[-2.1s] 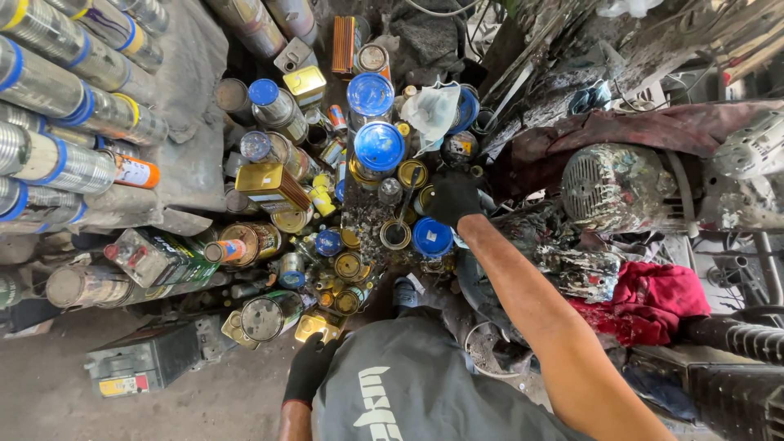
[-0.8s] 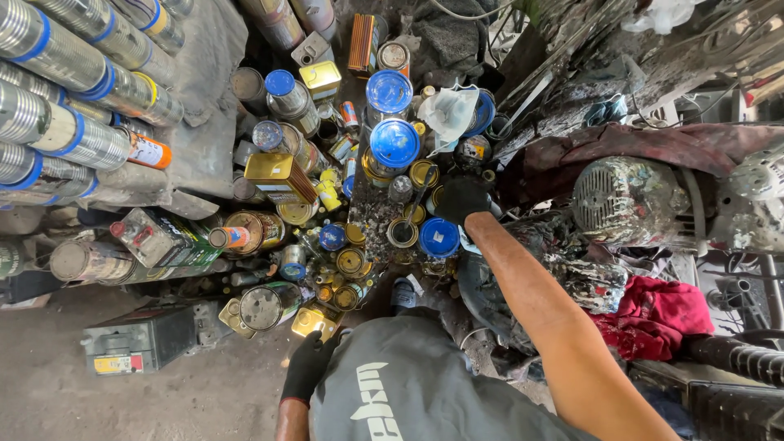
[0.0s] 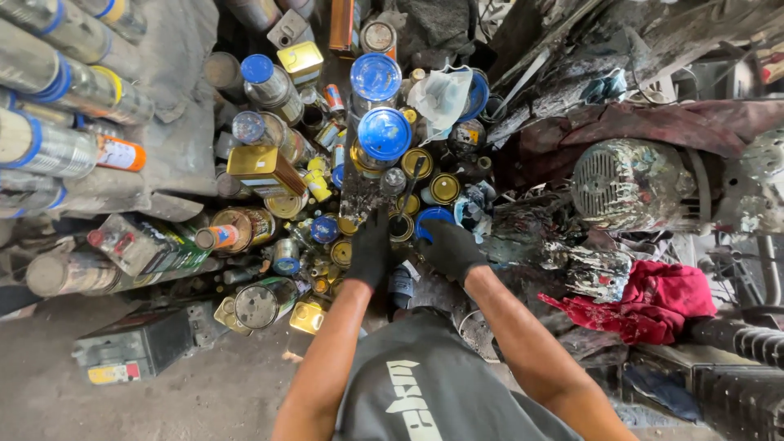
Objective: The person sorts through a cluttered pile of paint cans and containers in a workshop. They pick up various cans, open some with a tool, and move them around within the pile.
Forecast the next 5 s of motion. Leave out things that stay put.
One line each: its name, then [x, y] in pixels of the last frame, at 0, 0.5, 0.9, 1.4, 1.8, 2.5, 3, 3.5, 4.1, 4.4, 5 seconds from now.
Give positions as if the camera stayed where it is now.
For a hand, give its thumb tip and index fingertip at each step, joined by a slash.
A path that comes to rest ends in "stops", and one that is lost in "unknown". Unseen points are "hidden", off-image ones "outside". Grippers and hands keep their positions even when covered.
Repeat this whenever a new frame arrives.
small open mixing can: [398, 227] [373, 243] [353, 268] [357, 273] [358, 276] [372, 240] [384, 223] [387, 217] [383, 213] stops
long dark stirring stick: [409, 190] [369, 211] [342, 234] [349, 238] [351, 241] [371, 205] [381, 188] [385, 180] [386, 169] stops
gold-rimmed paint can with white label: [415, 164] [415, 164] [415, 164] [415, 164] [415, 164] [415, 164] [411, 157] [420, 157] [426, 193] [409, 243] [317, 284]
round gold can lid: [416, 163] [416, 163] [416, 163] [416, 163] [416, 163] [416, 163] [411, 156] [420, 156] [433, 194] [411, 239] [316, 277]
left hand: [400, 252]/[382, 205] [381, 254]/[367, 223] [360, 279]/[344, 256] [364, 285]/[346, 256] [364, 281]/[349, 258] [388, 250]/[367, 225] [395, 235]/[377, 204] [399, 231]/[378, 192] [426, 231]/[400, 188] [430, 263]/[413, 222] [346, 301]/[306, 255]
right hand: [418, 241]/[418, 221] [401, 212]/[407, 204] [401, 222]/[407, 217] [392, 223]/[398, 220] [386, 229]/[390, 224] [434, 231]/[433, 222] [417, 176]/[418, 146] [415, 177]/[418, 141] [424, 214]/[439, 169] [434, 198]/[432, 177] [454, 140]/[466, 136]

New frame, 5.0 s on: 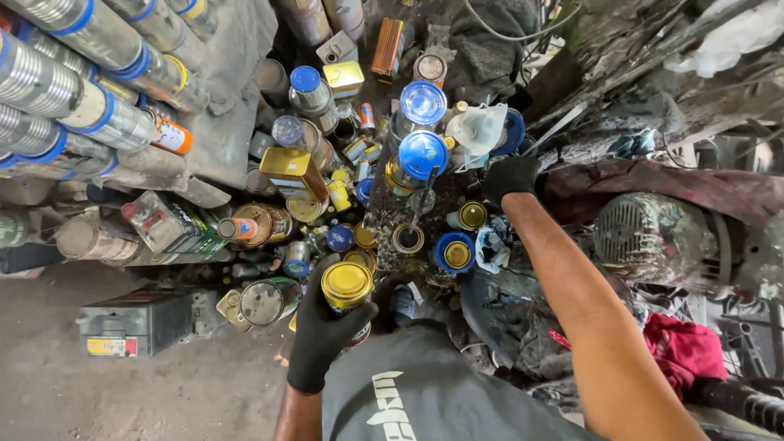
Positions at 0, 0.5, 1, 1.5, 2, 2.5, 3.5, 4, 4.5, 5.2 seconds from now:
gold-rimmed paint can with white label: [347, 289] [343, 287] [275, 348] [222, 392] [192, 416] [206, 416] [325, 383] [363, 287] [383, 255] [388, 244]
round gold can lid: [347, 282] [343, 281] [272, 345] [218, 388] [185, 412] [212, 386] [372, 346] [462, 297] [481, 295] [484, 288]
paint-crusted metal prying tool: hidden [440, 288] [337, 369] [277, 414] [248, 431] [264, 403] [426, 351] [501, 293] [514, 292] [512, 283]
left hand: [371, 310]/[338, 260] [365, 316]/[333, 256] [298, 371]/[256, 318] [248, 410]/[192, 370] [211, 436]/[157, 402] outside/[174, 394] [346, 410]/[301, 342] [376, 307]/[358, 254] [394, 279]/[386, 222] [396, 268]/[392, 214]
right hand: [485, 173]/[496, 171] [452, 299]/[451, 282] [357, 383]/[355, 364] [297, 429]/[293, 409] outside/[260, 425] [279, 431]/[267, 411] [396, 354]/[391, 339] [477, 310]/[480, 296] [501, 302]/[499, 292] [499, 293]/[498, 278]

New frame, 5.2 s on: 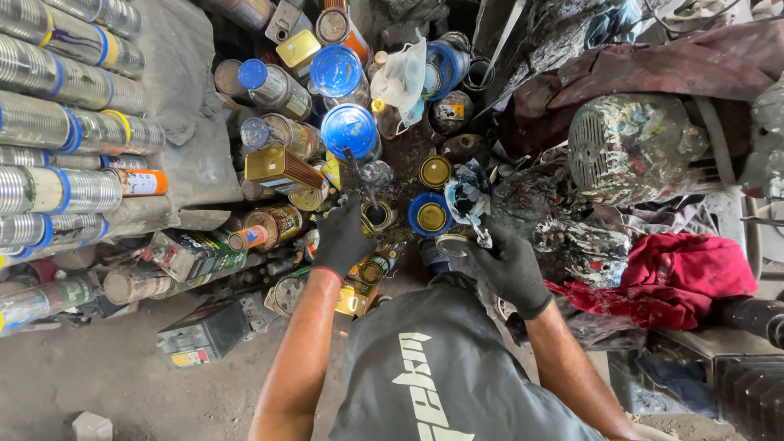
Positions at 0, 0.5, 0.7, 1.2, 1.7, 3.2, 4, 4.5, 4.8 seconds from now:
gold-rimmed paint can with white label: [361, 223] [361, 224] [362, 223] [364, 224] [363, 229] [335, 340] [319, 315] [362, 295] [395, 261]
round gold can lid: [454, 245] [453, 243] [450, 242] [449, 242] [441, 240] [334, 338] [325, 321] [366, 297] [401, 258]
paint-crusted metal prying tool: [481, 233] [480, 231] [478, 232] [472, 232] [463, 228] [339, 307] [323, 286] [367, 300] [390, 279]
left hand: [373, 245]/[353, 194] [373, 246]/[356, 195] [375, 244]/[357, 199] [372, 242]/[355, 198] [373, 244]/[353, 194] [338, 385]/[302, 349] [300, 340]/[290, 295] [355, 301]/[352, 282] [393, 267]/[394, 249]
right hand: [469, 247]/[467, 231] [469, 244]/[470, 231] [466, 244]/[468, 233] [462, 243]/[463, 232] [454, 240]/[458, 228] [352, 322]/[334, 318] [312, 329]/[311, 304] [352, 328]/[360, 294] [388, 296]/[397, 267]

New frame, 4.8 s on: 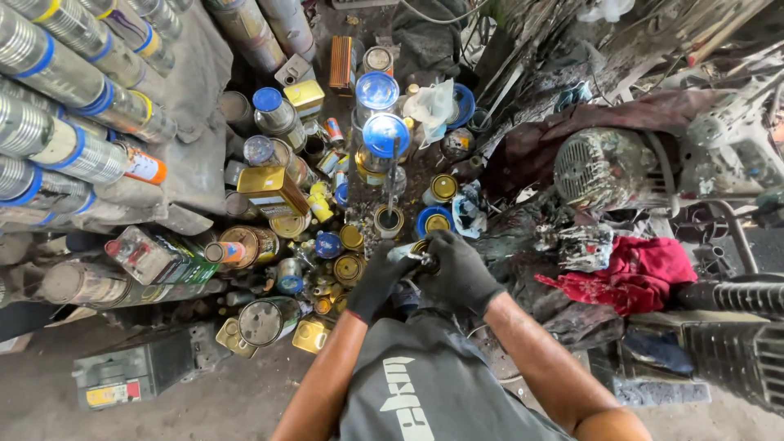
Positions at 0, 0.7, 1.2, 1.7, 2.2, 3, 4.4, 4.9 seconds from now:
gold-rimmed paint can with white label: [412, 254] [411, 169] stops
round gold can lid: [419, 250] [412, 167] stops
paint-crusted metal prying tool: [419, 257] [442, 182] [454, 142] hidden hidden hidden hidden hidden
small paint-stained clear bottle: [394, 183] [394, 183] [394, 183] [394, 183] [394, 183] [389, 187] [394, 280] [391, 269]
left hand: [409, 259]/[407, 245] [287, 374]/[294, 377] [303, 365]/[308, 372] [309, 371]/[314, 380] [311, 377]/[315, 388] [310, 371]/[314, 374] [393, 300]/[384, 271] [387, 287]/[377, 259]
right hand: [416, 273]/[427, 246] [414, 173]/[421, 158] [447, 145]/[458, 140] [466, 145]/[471, 144] [443, 154]/[451, 144] [387, 194]/[390, 169] [410, 287]/[403, 254] [428, 271]/[406, 256]

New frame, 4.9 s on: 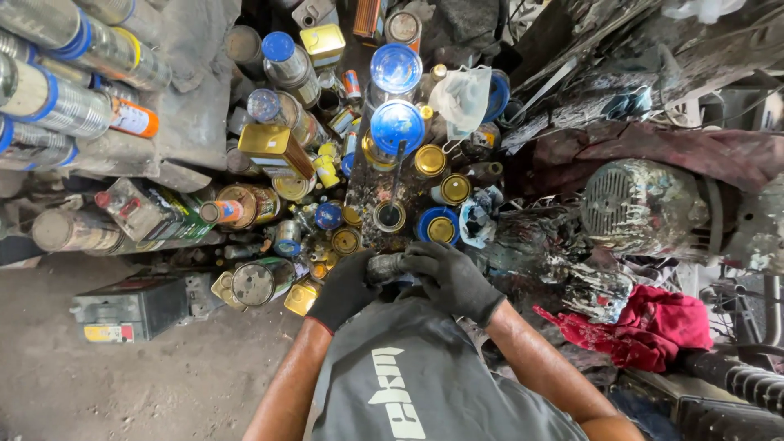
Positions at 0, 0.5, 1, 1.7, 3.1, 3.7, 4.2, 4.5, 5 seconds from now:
small paint-stained clear bottle: [387, 266] [366, 237] [364, 231] [364, 231] [364, 232] [377, 248] [404, 266] [409, 280] [414, 271]
left hand: [381, 283]/[375, 251] [369, 260]/[356, 241] [362, 253]/[349, 233] [364, 254]/[349, 235] [363, 255]/[349, 234] [379, 259]/[369, 243] [400, 294]/[404, 258] [393, 306]/[403, 275] [410, 286]/[406, 264]
right hand: [425, 281]/[403, 263] [439, 264]/[442, 231] [454, 261]/[456, 229] [447, 262]/[453, 228] [439, 258]/[441, 230] [404, 255]/[404, 225] [425, 275]/[428, 232] [433, 289]/[421, 260] [426, 261]/[444, 271]

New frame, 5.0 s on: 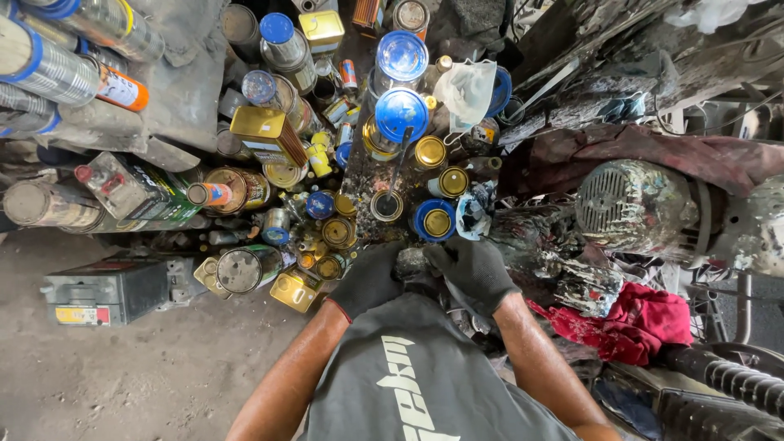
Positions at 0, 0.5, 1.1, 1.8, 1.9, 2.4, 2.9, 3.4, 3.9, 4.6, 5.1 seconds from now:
small open mixing can: [386, 205] [386, 205] [386, 205] [386, 205] [386, 205] [386, 205] [386, 205] [386, 205] [386, 208] [387, 213] [328, 258]
long dark stirring stick: [399, 163] [399, 163] [399, 163] [399, 163] [399, 163] [399, 163] [399, 163] hidden hidden [421, 150] [377, 203]
small paint-stained clear bottle: [412, 262] [390, 247] [371, 220] [375, 216] [375, 221] [354, 244] [365, 238] [411, 229] hidden hidden hidden
left hand: [410, 275]/[406, 254] [380, 277]/[377, 248] [360, 245]/[347, 226] [366, 245]/[355, 220] [367, 246]/[360, 217] [360, 268]/[363, 241] [370, 261]/[369, 230] [383, 241]/[372, 212] [401, 211]/[393, 171] [386, 231]/[376, 195] [339, 273]/[323, 240]
right hand: [428, 250]/[444, 260] [437, 252]/[431, 226] [440, 269]/[439, 241] [420, 241]/[423, 218] [406, 229]/[410, 206] [387, 243]/[365, 220] [382, 245]/[374, 211] [442, 220]/[450, 197] [429, 178]/[433, 156] [422, 182]/[394, 175] [326, 267]/[318, 254]

